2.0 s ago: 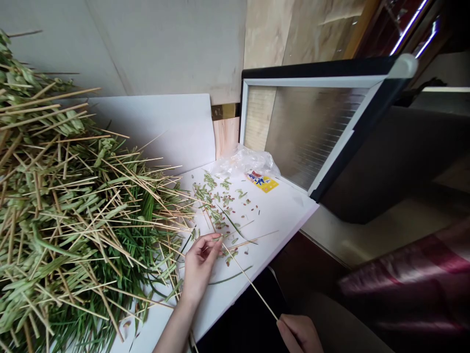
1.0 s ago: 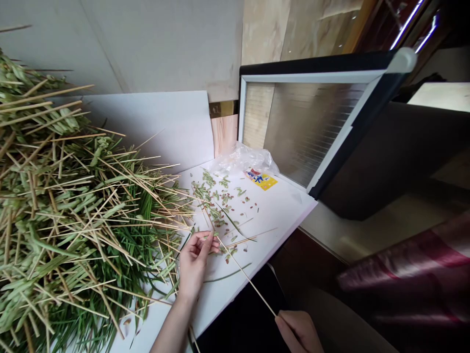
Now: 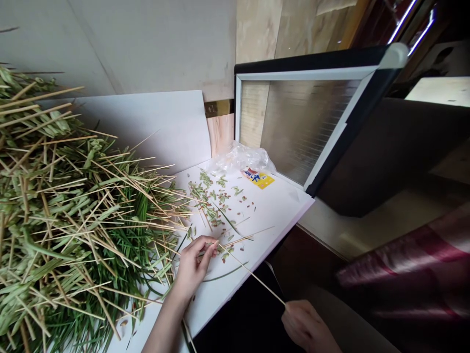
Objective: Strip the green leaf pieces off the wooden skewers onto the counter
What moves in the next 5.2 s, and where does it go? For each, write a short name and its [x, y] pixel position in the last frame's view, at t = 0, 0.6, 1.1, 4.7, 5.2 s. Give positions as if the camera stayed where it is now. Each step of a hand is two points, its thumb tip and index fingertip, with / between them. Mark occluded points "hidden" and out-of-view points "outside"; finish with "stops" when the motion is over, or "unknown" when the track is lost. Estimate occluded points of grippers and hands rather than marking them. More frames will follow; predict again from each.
wooden skewer: [253, 276] [257, 275] [258, 271] hidden [241, 271]
green leaf piece: [220, 246] [223, 247] [225, 248] hidden [241, 282]
left hand: [216, 245]/[218, 247] [218, 245]/[220, 249] [220, 246]/[222, 250] [205, 237]/[205, 239] [212, 240]/[211, 242]
right hand: [286, 303]/[304, 332] [290, 293]/[311, 331] [291, 289]/[296, 320] unknown

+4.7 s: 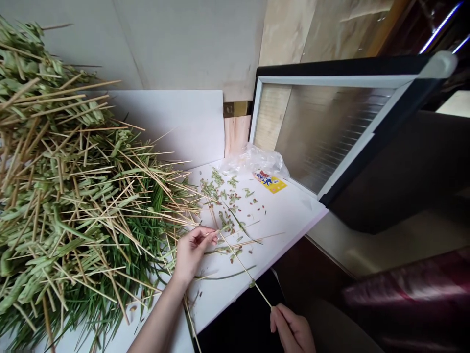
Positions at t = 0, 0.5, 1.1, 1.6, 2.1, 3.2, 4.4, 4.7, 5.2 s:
wooden skewer: hidden [249, 273] [251, 268] [252, 265] [251, 261] [274, 262] [253, 269] [254, 268] [256, 266]
green leaf piece: hidden [248, 284] [252, 280] [260, 269] [259, 266] [283, 269] [263, 277] [265, 276] [267, 275]
green leaf piece: [218, 231] [224, 235] [228, 228] [230, 233] [255, 259] [276, 267] [260, 274] stops
left hand: [217, 234]/[216, 235] [224, 238]/[222, 240] [222, 235]/[221, 235] [224, 239]/[225, 238] [250, 263]/[254, 265] [219, 219]/[224, 220] [226, 230]/[224, 231] [228, 231]/[225, 231] [231, 232]/[226, 233]

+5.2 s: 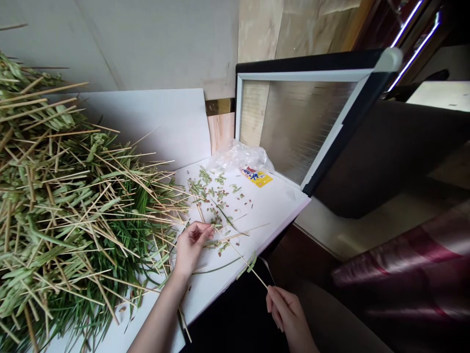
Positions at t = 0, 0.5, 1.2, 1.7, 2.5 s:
green leaf piece: [246, 266] [246, 266] [246, 268] [247, 267] [247, 256]
green leaf piece: [214, 227] [215, 228] [215, 228] [217, 229] [242, 253]
left hand: [214, 227]/[211, 229] [215, 230]/[212, 229] [213, 229]/[210, 227] [215, 231]/[214, 231] [241, 254]/[240, 259]
right hand: [269, 285]/[271, 312] [268, 285]/[272, 313] [268, 286]/[274, 317] [269, 286]/[272, 311] [267, 278]/[266, 299]

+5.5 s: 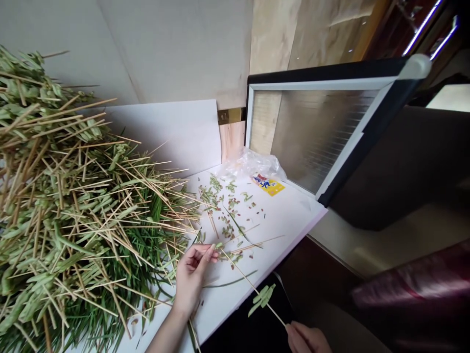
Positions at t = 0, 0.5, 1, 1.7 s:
green leaf piece: [217, 247] [220, 247] [223, 253] [249, 285]
left hand: [213, 250]/[213, 248] [216, 251]/[216, 250] [221, 259]/[222, 261] [250, 287]/[246, 293]

